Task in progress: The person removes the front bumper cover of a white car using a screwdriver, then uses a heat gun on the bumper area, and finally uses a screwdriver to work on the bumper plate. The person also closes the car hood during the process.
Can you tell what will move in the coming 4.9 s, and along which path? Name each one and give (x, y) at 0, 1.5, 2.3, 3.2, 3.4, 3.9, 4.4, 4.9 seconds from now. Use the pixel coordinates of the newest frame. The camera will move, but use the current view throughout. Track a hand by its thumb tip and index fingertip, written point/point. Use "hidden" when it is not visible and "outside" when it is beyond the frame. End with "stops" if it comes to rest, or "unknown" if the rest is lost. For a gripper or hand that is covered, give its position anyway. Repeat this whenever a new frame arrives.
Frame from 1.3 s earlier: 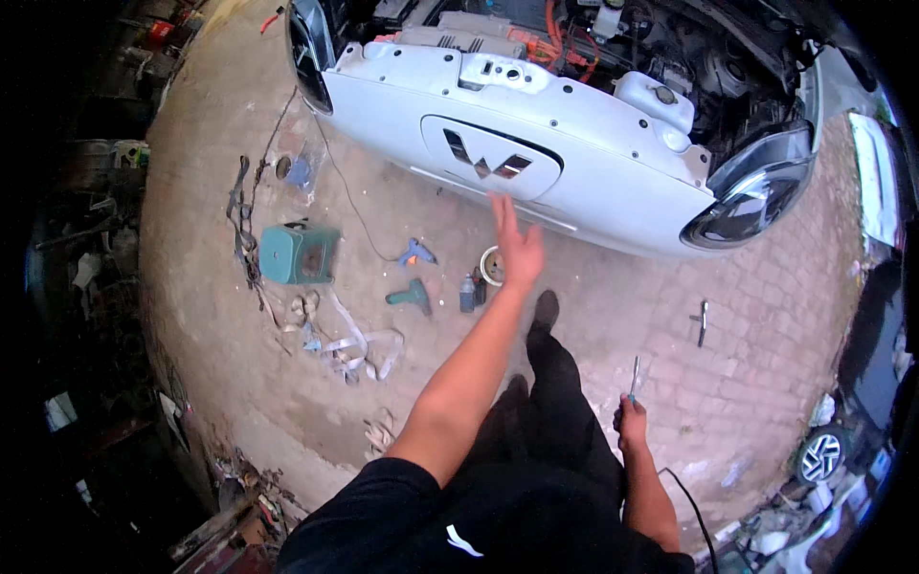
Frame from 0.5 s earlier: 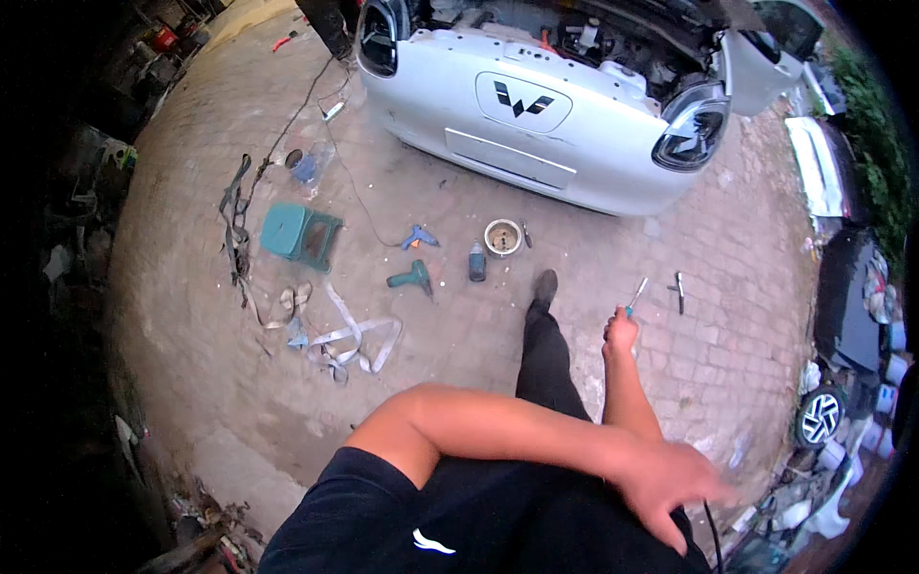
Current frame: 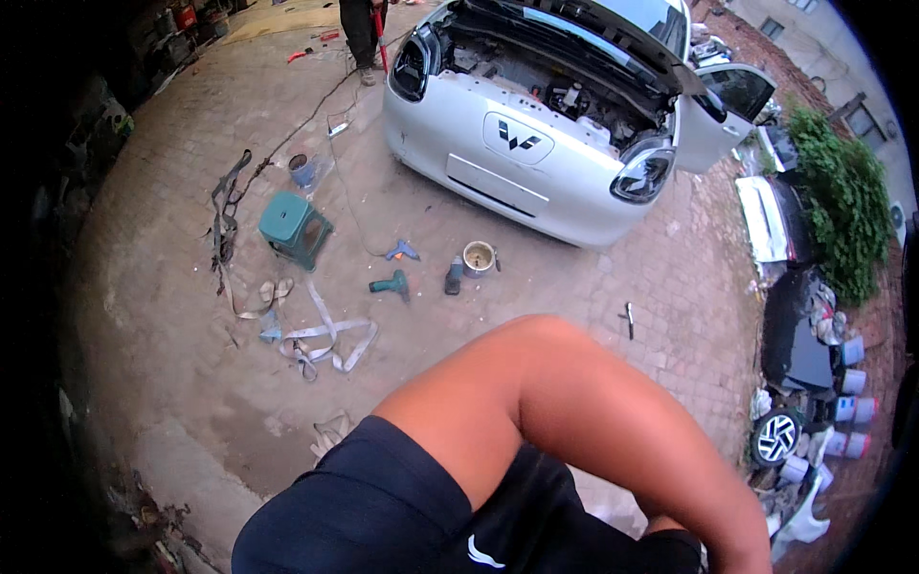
teal-handled screwdriver: hidden hidden hidden hidden hidden (623, 353) (631, 332) (637, 310)
left hand: outside (448, 366)/(441, 365) (442, 318)/(434, 321) (460, 230)/(456, 237) (444, 274)/(439, 282) (413, 247)/(403, 248) (571, 248)/(560, 238) (456, 266)/(447, 271)
right hand: (575, 358)/(580, 366) (642, 302)/(634, 311) (650, 314)/(642, 324) (606, 404)/(595, 415) (586, 434)/(576, 446) (626, 351)/(621, 357) (652, 351)/(650, 358) (650, 294)/(647, 300)

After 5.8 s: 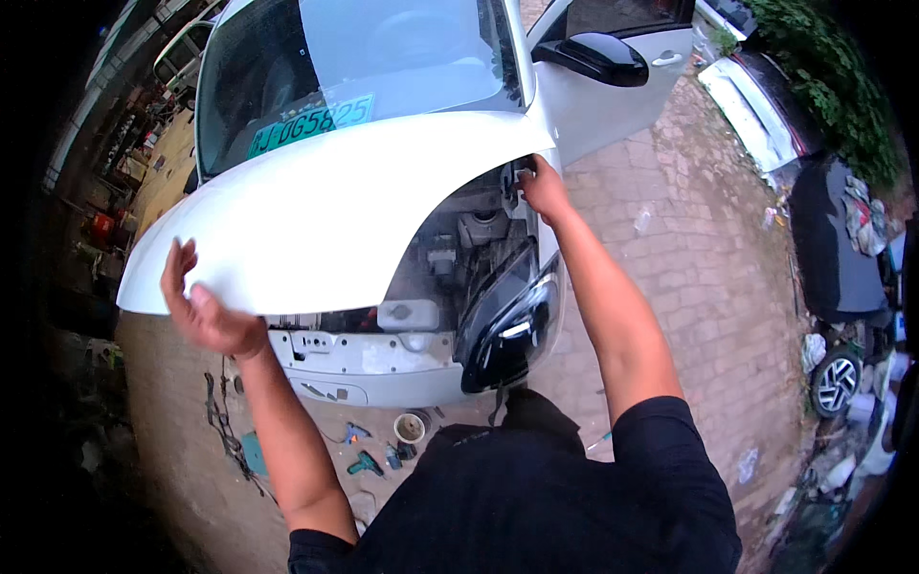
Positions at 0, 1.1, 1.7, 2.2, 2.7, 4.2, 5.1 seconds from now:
white car hood: (323, 215) (299, 224) (279, 223) (331, 187) (299, 182) (311, 287) (311, 287)
left hand: (199, 281)/(176, 238) (159, 269)/(158, 217) (164, 260)/(161, 215) (172, 236)/(186, 199) (396, 452)/(391, 440) (428, 544)/(434, 545) outside
right hand: (520, 174)/(523, 160) (507, 245)/(499, 242) (498, 285)/(497, 257) (389, 285)/(337, 264) (421, 264)/(405, 249) (595, 444)/(603, 445) (602, 539)/(604, 539)

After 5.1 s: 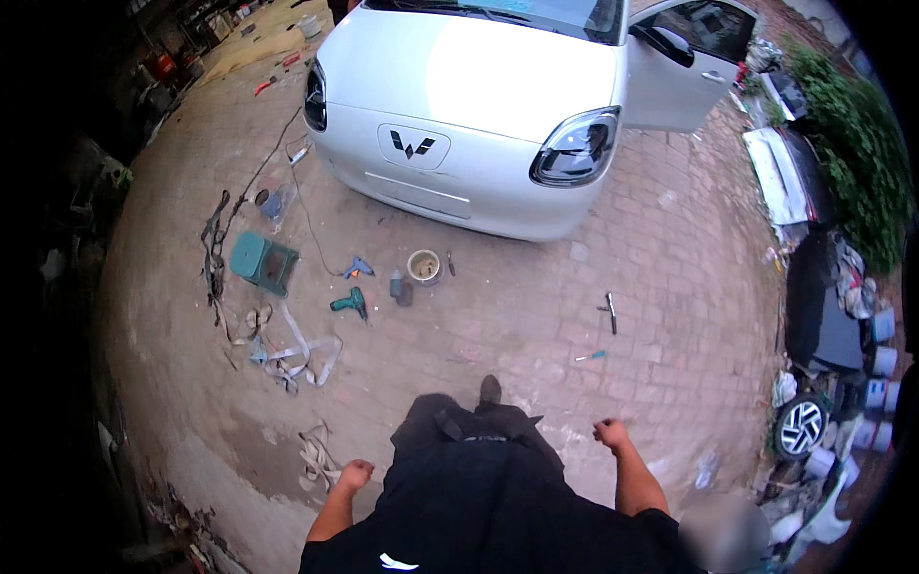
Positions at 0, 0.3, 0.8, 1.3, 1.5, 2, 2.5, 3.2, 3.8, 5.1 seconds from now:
left hand: (372, 462)/(373, 467) (345, 444)/(346, 444) (315, 528)/(312, 526) outside/(326, 569) outside outside outside (226, 551)/(228, 552) (156, 474)/(158, 476) (120, 281)/(120, 286)
right hand: (594, 421)/(594, 426) (578, 474)/(577, 476) (488, 548)/(490, 547) outside outside outside outside (206, 491)/(216, 490) (201, 475)/(210, 478) (148, 362)/(152, 368)

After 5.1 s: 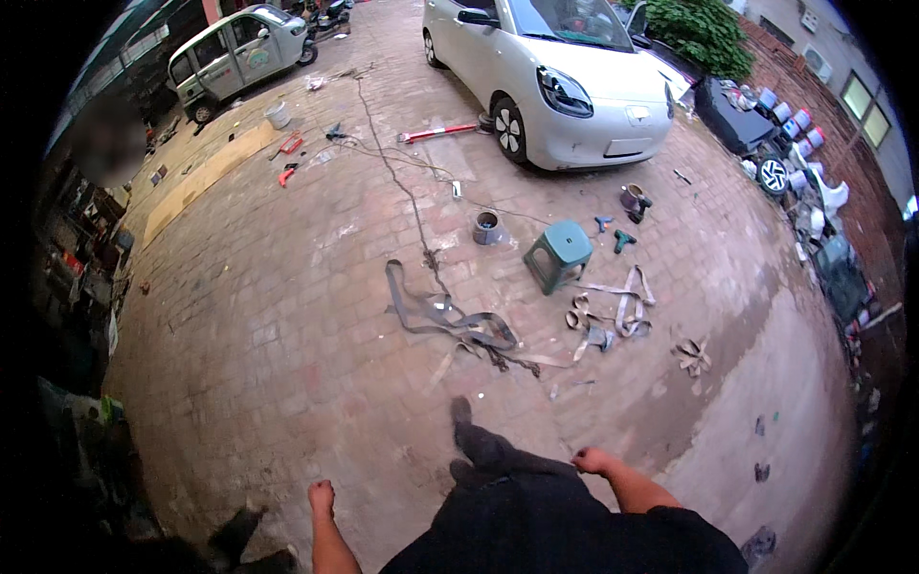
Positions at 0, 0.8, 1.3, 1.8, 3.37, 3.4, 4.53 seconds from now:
left hand: (327, 482)/(333, 489) (304, 433)/(298, 435) (305, 340)/(302, 343) (324, 369)/(321, 372) (445, 364)/(435, 358) (452, 364)/(442, 357) (646, 360)/(633, 357)
right hand: (570, 460)/(575, 463) (509, 377)/(508, 383) (475, 461)/(474, 467) (484, 445)/(483, 451) (552, 523)/(546, 526) (555, 525)/(549, 528) (694, 486)/(689, 490)

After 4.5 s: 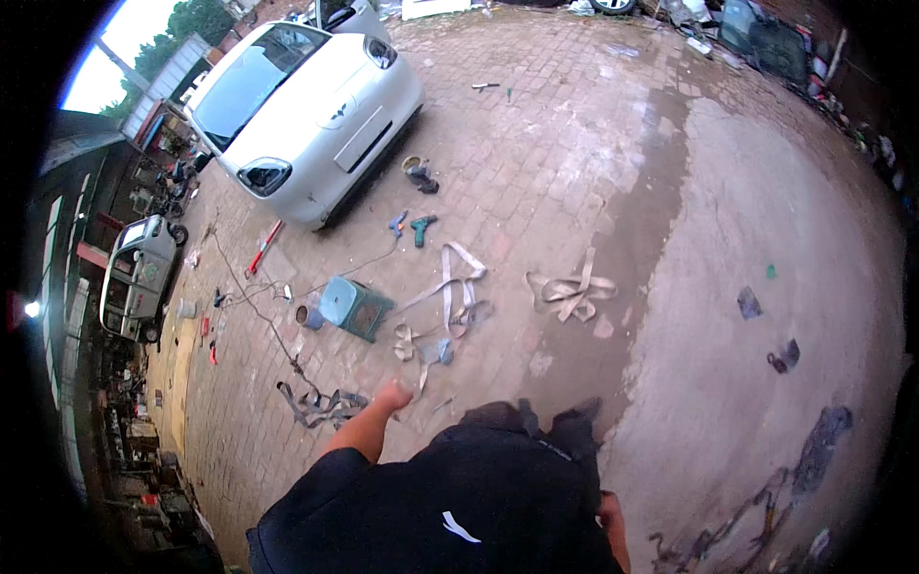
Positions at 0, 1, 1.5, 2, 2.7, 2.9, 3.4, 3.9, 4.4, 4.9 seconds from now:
left hand: (418, 392)/(407, 394) (652, 181)/(642, 187) (637, 201)/(633, 218) (589, 143)/(586, 155) outside outside outside/(369, 0) (471, 228)/(477, 237) (276, 304)/(284, 308) (282, 322)/(288, 329)
right hand: (602, 487)/(597, 492) (764, 283)/(767, 291) (729, 103)/(731, 107) (680, 99)/(686, 101) (540, 46)/(543, 49) (513, 59)/(517, 62) (477, 97)/(482, 99) (393, 144)/(400, 145) (284, 194)/(291, 193) (245, 234)/(250, 236)

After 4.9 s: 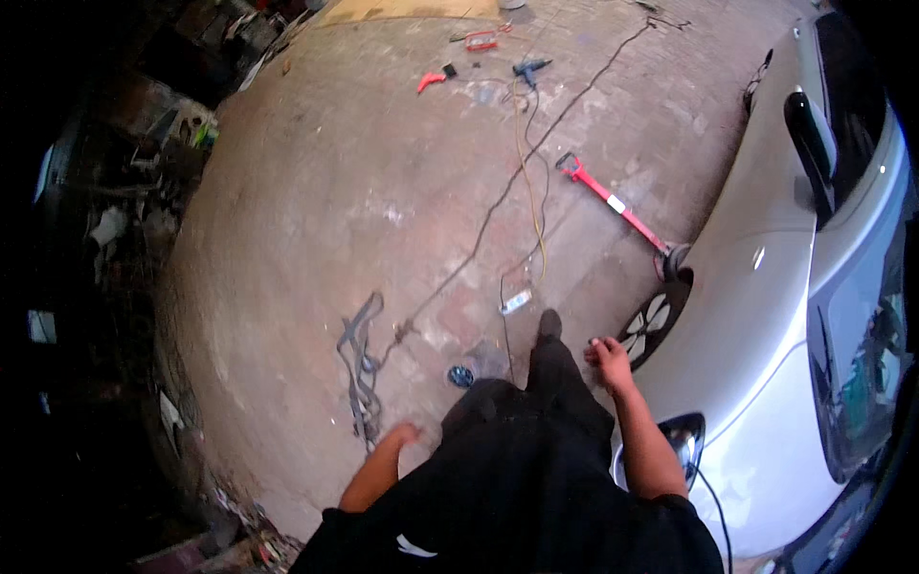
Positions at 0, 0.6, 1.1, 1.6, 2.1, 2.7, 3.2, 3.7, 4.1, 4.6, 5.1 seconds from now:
blue corded heat gun: (528, 70) (528, 70) (528, 70) (528, 70) (554, 68) (570, 27) (601, 32) (530, 210) (489, 403) (516, 509) outside
left hand: (422, 434)/(420, 429) (399, 249)/(400, 249) (452, 22)/(450, 29) (526, 69)/(521, 63) (551, 72)/(546, 71) (554, 27)/(561, 32) (580, 23)/(596, 41) (491, 177)/(534, 194) (496, 367)/(521, 394) (525, 480)/(535, 472) (565, 511)/(569, 500)
right hand: (594, 340)/(590, 346) (620, 178)/(622, 190) (558, 119)/(562, 128) (538, 119)/(540, 128) (552, 149)/(556, 151) (544, 180)/(543, 186) (494, 208)/(502, 225) (477, 180)/(480, 217) (505, 395)/(512, 388) (526, 514)/(531, 503) outside

